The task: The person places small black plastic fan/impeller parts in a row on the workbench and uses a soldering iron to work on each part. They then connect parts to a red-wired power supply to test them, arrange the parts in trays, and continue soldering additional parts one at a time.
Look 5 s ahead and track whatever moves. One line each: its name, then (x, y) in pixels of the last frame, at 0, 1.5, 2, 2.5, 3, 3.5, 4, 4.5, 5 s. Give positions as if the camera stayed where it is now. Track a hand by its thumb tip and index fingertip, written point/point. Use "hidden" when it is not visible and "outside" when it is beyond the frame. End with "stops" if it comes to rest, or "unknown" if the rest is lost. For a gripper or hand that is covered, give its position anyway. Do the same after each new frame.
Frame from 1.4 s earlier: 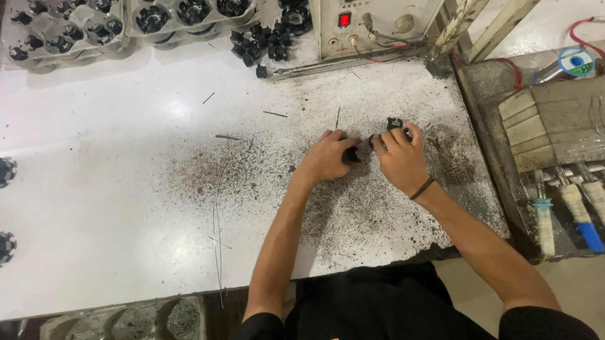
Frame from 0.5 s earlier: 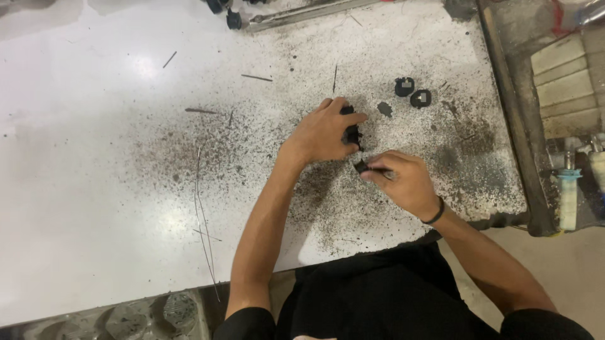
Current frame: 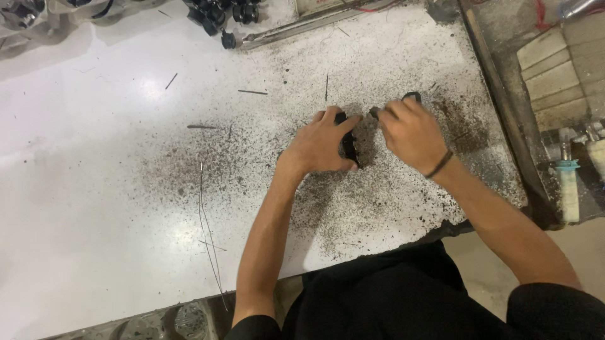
soldering iron with cream handle and teal collar: (567, 170) (557, 177) (564, 219) (473, 203) (456, 198) (401, 179) (421, 136) (406, 133) (407, 137)
long thin solder wire: (207, 231) hidden (208, 249) (215, 146) (224, 138) (384, 193) (354, 155) (301, 243) (305, 244)
small black plastic part: (388, 109) (355, 177) stops
left hand: (350, 172)/(358, 119) (269, 166)/(228, 114) (182, 197)/(183, 192) (202, 162)/(200, 162) (226, 143)/(226, 141) (401, 195)/(409, 190) (337, 158)/(360, 156) (333, 122)/(337, 116) (338, 121)/(341, 119)
right hand: (380, 123)/(379, 114) (546, 175)/(559, 168) (556, 231)/(571, 241) (475, 223)/(492, 215) (460, 216)/(478, 207) (414, 231)/(420, 227) (429, 141)/(414, 126) (410, 134)/(405, 126) (410, 140)/(405, 129)

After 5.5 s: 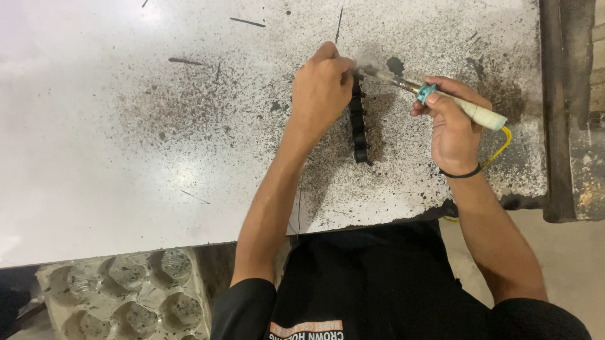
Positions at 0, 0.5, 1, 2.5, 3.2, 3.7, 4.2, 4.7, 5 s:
soldering iron with cream handle and teal collar: (432, 94) (438, 92) (432, 93) (433, 114) (435, 115) (435, 117) (437, 114) (441, 136) (433, 138)
left hand: (347, 71)/(353, 66) (347, 69)/(349, 70) (349, 69)/(355, 65) (350, 86)/(354, 80) (352, 85)/(359, 79) (352, 86)/(358, 80) (353, 85)/(356, 80) (348, 97)/(352, 91) (354, 103)/(360, 98)
right hand: (435, 96)/(429, 82) (442, 93)/(435, 79) (436, 95)/(431, 81) (436, 116)/(433, 101) (440, 116)/(436, 103) (438, 118)/(433, 104) (441, 116)/(436, 102) (445, 137)/(439, 122) (437, 141)/(430, 125)

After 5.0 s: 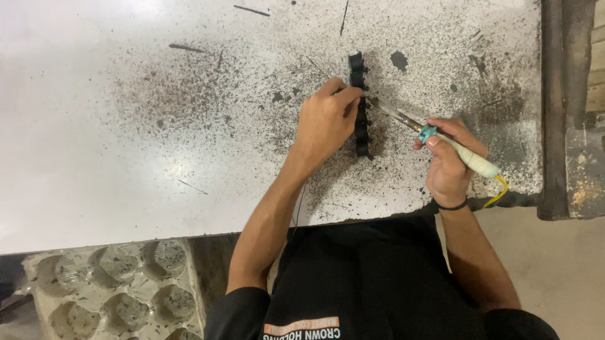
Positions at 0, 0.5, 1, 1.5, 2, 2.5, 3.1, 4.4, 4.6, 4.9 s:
soldering iron with cream handle and teal collar: (431, 136) (434, 133) (438, 133) (436, 134) (438, 133) (438, 151) (440, 150) (440, 151) (455, 147) (443, 168)
long thin solder wire: (301, 201) (302, 202) (303, 202) (304, 202) (302, 204) (364, 115) (303, 209) (308, 213) (308, 213) (370, 131)
left hand: (355, 99)/(361, 93) (358, 101)/(363, 98) (354, 101)/(362, 93) (357, 99)/(362, 94) (359, 94)/(360, 93) (356, 118)/(361, 113) (356, 118)/(364, 111) (360, 117)/(363, 110) (357, 114)/(357, 109) (359, 137)/(364, 131)
right hand: (435, 140)/(429, 123) (439, 136)/(433, 122) (442, 136)/(436, 121) (442, 138)/(436, 122) (441, 138)/(436, 121) (442, 155)/(437, 138) (445, 152)/(440, 139) (445, 153)/(439, 136) (463, 151)/(459, 137) (450, 173)/(443, 157)

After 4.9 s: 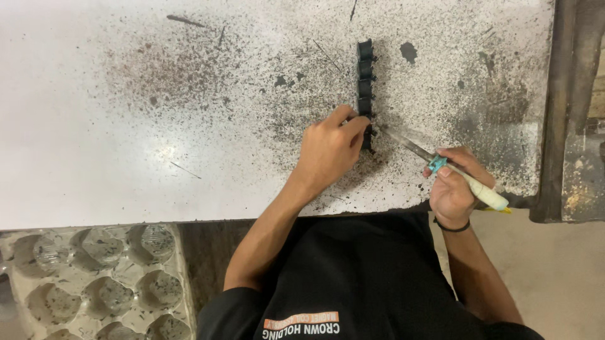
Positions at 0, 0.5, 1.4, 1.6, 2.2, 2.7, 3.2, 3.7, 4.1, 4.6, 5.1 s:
soldering iron with cream handle and teal collar: (441, 165) (441, 165) (440, 165) (440, 164) (442, 148) (433, 153) (446, 184) (441, 190) (440, 185) (443, 186) (447, 183)
long thin solder wire: (372, 123) (371, 119) (371, 123) (371, 123) (372, 91) (373, 100) (364, 132) (369, 143) (373, 143) stops
left hand: (360, 128)/(366, 122) (361, 134)/(369, 124) (362, 127)/(367, 123) (363, 126)/(364, 123) (354, 101)/(371, 86) (361, 110)/(368, 102) (351, 138)/(356, 130) (359, 149)/(364, 141) (365, 149)/(370, 142) stops
right hand: (447, 171)/(442, 154) (447, 169)/(442, 152) (446, 170)/(442, 152) (444, 170)/(442, 154) (446, 154)/(444, 135) (430, 158)/(434, 139) (452, 188)/(449, 170) (444, 194)/(442, 177) (447, 190)/(441, 172) (447, 190)/(441, 172) (451, 188)/(448, 170)

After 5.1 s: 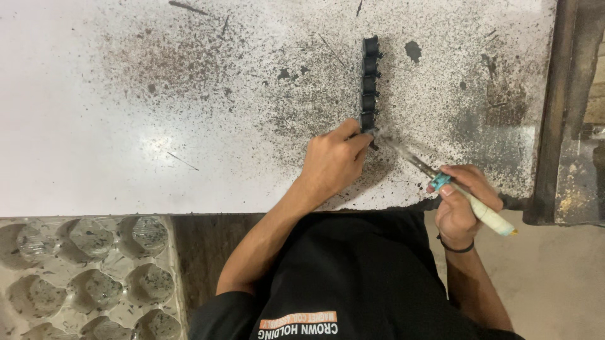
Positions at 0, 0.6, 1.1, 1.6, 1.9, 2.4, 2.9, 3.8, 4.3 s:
soldering iron with cream handle and teal collar: (444, 183) (492, 176) (455, 218) (449, 212) (442, 209) (442, 194) (428, 190) (436, 169) (428, 165)
long thin solder wire: (374, 137) (369, 133) (377, 153) (381, 157) (380, 154) (371, 131) (373, 141) (299, 205) (299, 203)
left hand: (365, 144)/(369, 138) (357, 142)/(360, 132) (354, 163)/(367, 151) (360, 163)/(375, 154) (362, 162)/(375, 149) (346, 140)/(366, 122) (353, 149)/(368, 137) (350, 119)/(365, 109) (353, 125)/(363, 118)
right hand: (448, 188)/(446, 170) (495, 186)/(492, 164) (455, 220)/(462, 205) (447, 213)/(458, 195) (442, 210)/(454, 195) (442, 195)/(447, 181) (421, 193)/(433, 176) (437, 172)/(444, 155) (423, 164)/(432, 149)

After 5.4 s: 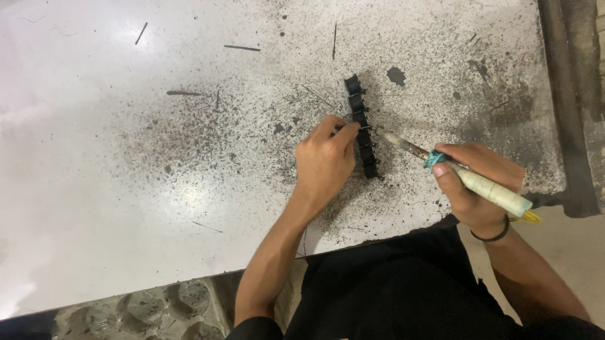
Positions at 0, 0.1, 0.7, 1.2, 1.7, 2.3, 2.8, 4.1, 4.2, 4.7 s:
soldering iron with cream handle and teal collar: (441, 162) (439, 161) (423, 159) (444, 135) (435, 135) (428, 135) (428, 135) (441, 113) (440, 111) (429, 110)
long thin solder wire: (305, 240) (306, 241) (309, 239) (305, 232) (307, 233) (308, 233) (307, 233) (315, 225) stops
left hand: (347, 133)/(356, 127) (349, 134)/(358, 127) (363, 129)/(365, 123) (341, 102)/(351, 88) (351, 114)/(358, 108) (348, 120)/(357, 111) (348, 113)/(355, 99) (350, 99)/(357, 90) (350, 103)/(358, 90) (360, 101)/(363, 85)
right hand: (439, 163)/(442, 147) (436, 159)/(440, 143) (415, 159)/(423, 139) (440, 134)/(445, 121) (430, 135)/(436, 118) (421, 135)/(429, 118) (421, 132)/(428, 117) (438, 110)/(442, 97) (436, 109)/(440, 98) (422, 107)/(428, 96)

